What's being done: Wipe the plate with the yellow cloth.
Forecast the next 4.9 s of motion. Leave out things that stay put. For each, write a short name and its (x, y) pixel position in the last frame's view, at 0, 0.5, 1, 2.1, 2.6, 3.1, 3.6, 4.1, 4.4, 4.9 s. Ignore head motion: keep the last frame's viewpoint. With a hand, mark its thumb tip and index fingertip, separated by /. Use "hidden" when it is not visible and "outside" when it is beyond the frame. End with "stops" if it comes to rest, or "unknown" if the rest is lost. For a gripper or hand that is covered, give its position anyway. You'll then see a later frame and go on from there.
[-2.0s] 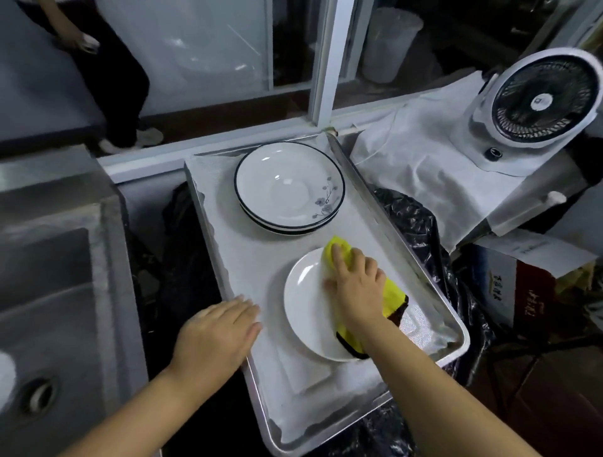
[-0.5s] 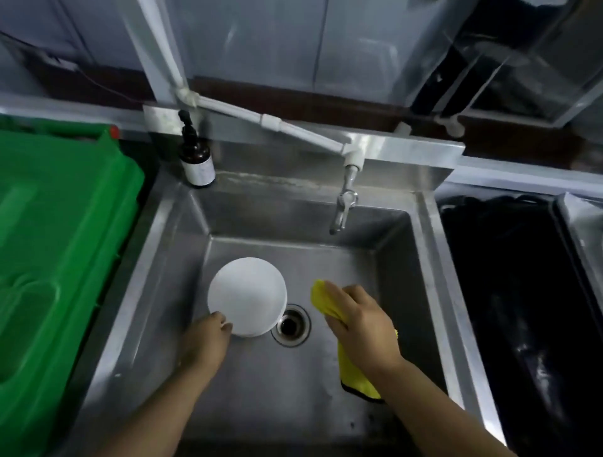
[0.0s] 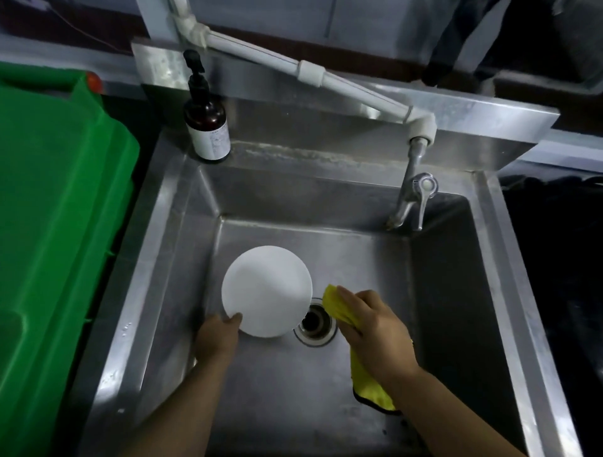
yellow cloth with black trim: (364, 353) (370, 353) (403, 355) hidden hidden hidden hidden hidden hidden hidden
plain white plate: (267, 291) (270, 289) (276, 274) (494, 144) (561, 32) outside outside outside outside hidden
left hand: (240, 313)/(234, 324) (244, 308)/(241, 307) (245, 274)/(249, 295) unknown
right hand: (337, 328)/(336, 291) (345, 324)/(346, 287) (378, 321)/(378, 282) unknown

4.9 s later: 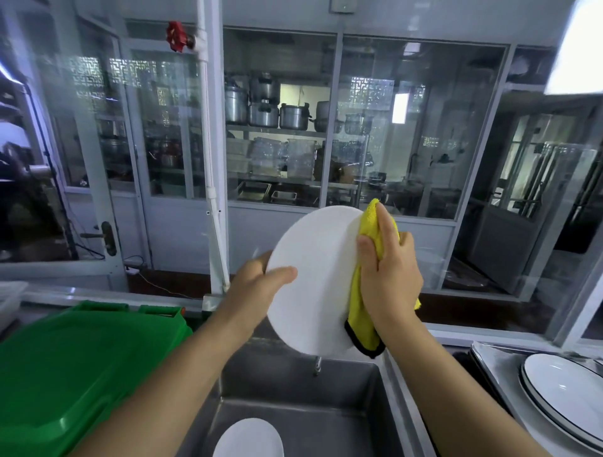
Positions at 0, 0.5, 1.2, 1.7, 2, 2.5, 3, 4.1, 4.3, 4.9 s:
yellow cloth with black trim: (365, 283) (365, 259) (344, 280) (370, 291) (378, 292) (340, 303) (328, 307) (347, 268) (330, 294) (332, 294)
plain white plate: (325, 281) (321, 291) (325, 266) (302, 261) (306, 273) (302, 268) (294, 264) (310, 283) (302, 279) (301, 308)
left hand: (296, 265)/(308, 263) (291, 237)/(304, 264) (262, 224)/(291, 245) (238, 226)/(261, 238) (239, 236)/(264, 248) (294, 244)/(305, 257) (251, 244)/(262, 250) (280, 251)/(290, 257) (267, 244)/(279, 252) (307, 268)/(304, 287)
right hand: (366, 232)/(380, 200) (330, 225)/(335, 192) (285, 276)/(290, 236) (341, 293)/(336, 261) (364, 233)/(361, 215) (323, 266)/(319, 244) (305, 310)/(307, 276) (310, 265)/(307, 237) (301, 302)/(294, 276) (302, 245)/(290, 224)

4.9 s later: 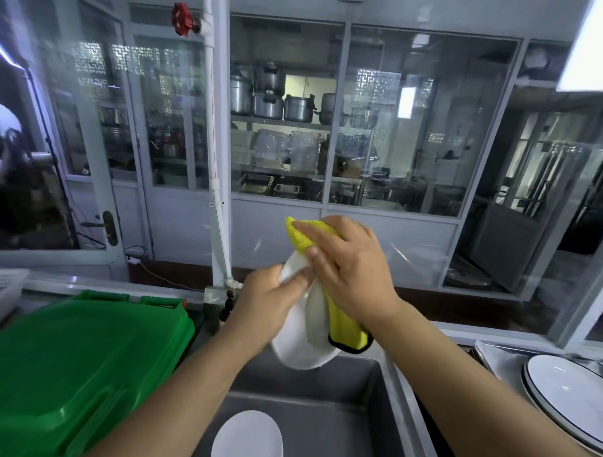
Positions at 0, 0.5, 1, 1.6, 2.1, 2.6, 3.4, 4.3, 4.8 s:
yellow cloth with black trim: (341, 292) (360, 304) (359, 295) (366, 298) (366, 287) (351, 303) (369, 295) (330, 288) (271, 331)
plain white plate: (309, 306) (318, 261) (313, 306) (318, 266) (317, 299) (296, 255) (299, 260) (272, 286) (264, 292)
left hand: (315, 265)/(312, 285) (306, 271)/(307, 266) (322, 276)/(321, 272) (296, 269)/(300, 248) (313, 265)/(317, 259) (254, 230)/(261, 226) (265, 242)/(271, 240) (230, 252)/(239, 253) (216, 266)/(222, 267)
right hand: (311, 241)/(299, 219) (363, 246)/(365, 234) (325, 248)/(319, 223) (367, 244)/(372, 229) (334, 232)/(325, 204) (349, 278)/(354, 246) (351, 269)/(344, 240) (305, 260)/(299, 232) (246, 317)/(247, 287)

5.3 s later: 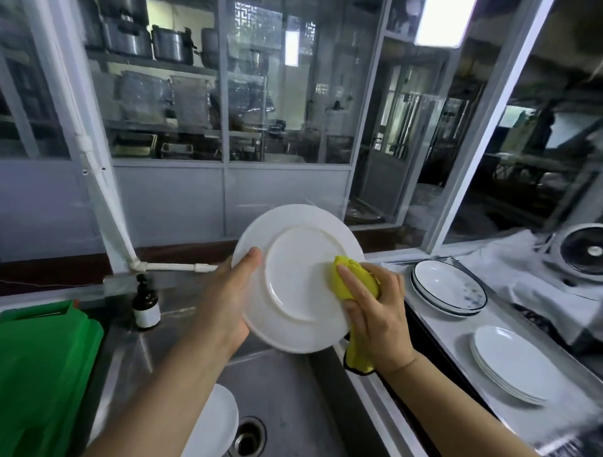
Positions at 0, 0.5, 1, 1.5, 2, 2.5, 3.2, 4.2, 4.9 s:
yellow cloth with black trim: (356, 306) (530, 330) outside outside outside outside (399, 337) (256, 392) (267, 384)
plain white plate: (299, 278) (447, 287) (543, 326) (522, 346) (520, 354) (517, 354) (517, 354) hidden hidden
plain white plate: (207, 424) (207, 424) (207, 424) (207, 424) (207, 424) (207, 424) (207, 424) (197, 415) (200, 402)
left hand: (258, 248)/(266, 244) (442, 259)/(447, 258) (558, 325)/(542, 325) (524, 364)/(543, 356) (562, 386)/(528, 379) (554, 392)/(525, 379) (323, 372)/(320, 364) (176, 447)/outside (178, 418)/(177, 426)
right hand: (350, 287)/(347, 259) (534, 292)/(526, 271) outside outside outside outside (381, 313)/(374, 296) (244, 371)/(244, 362) (254, 361)/(254, 352)

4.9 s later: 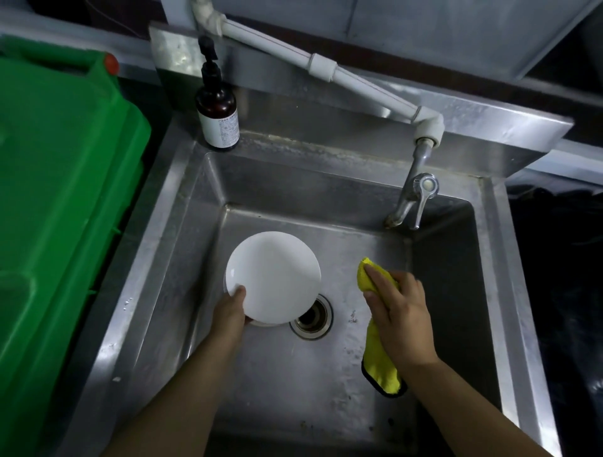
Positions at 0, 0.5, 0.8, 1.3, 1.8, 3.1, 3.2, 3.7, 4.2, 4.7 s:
yellow cloth with black trim: (378, 335) (468, 381) outside hidden hidden hidden hidden hidden hidden hidden
plain white plate: (273, 277) (324, 294) hidden hidden hidden hidden hidden hidden hidden hidden
left hand: (244, 285)/(242, 286) (235, 275)/(247, 284) unknown
right hand: (369, 289)/(369, 267) (461, 326)/(446, 281) outside unknown

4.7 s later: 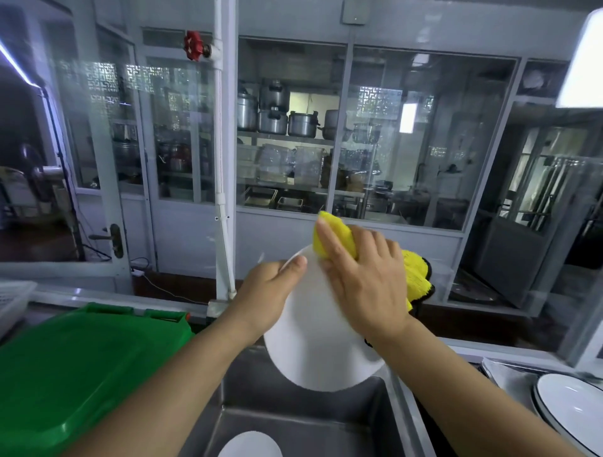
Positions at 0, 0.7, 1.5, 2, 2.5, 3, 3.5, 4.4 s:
yellow cloth with black trim: (379, 266) (369, 277) (392, 278) (344, 296) (374, 324) (340, 330) (333, 315) (359, 309)
plain white plate: (325, 316) (334, 291) (309, 290) (317, 294) (302, 283) (308, 277) (311, 273) (304, 283)
left hand: (307, 247)/(303, 282) (279, 241)/(305, 265) (254, 239)/(278, 259) (259, 241)/(283, 266) (250, 250)/(261, 262) (303, 245)/(314, 264) (273, 254)/(281, 254) (265, 241)/(276, 249)
right hand: (326, 247)/(327, 213) (317, 261)/(330, 219) (358, 278)/(352, 245) (291, 302)/(281, 268) (351, 264)/(353, 251) (326, 289)/(320, 258) (290, 328)/(294, 293) (338, 302)/(326, 277)

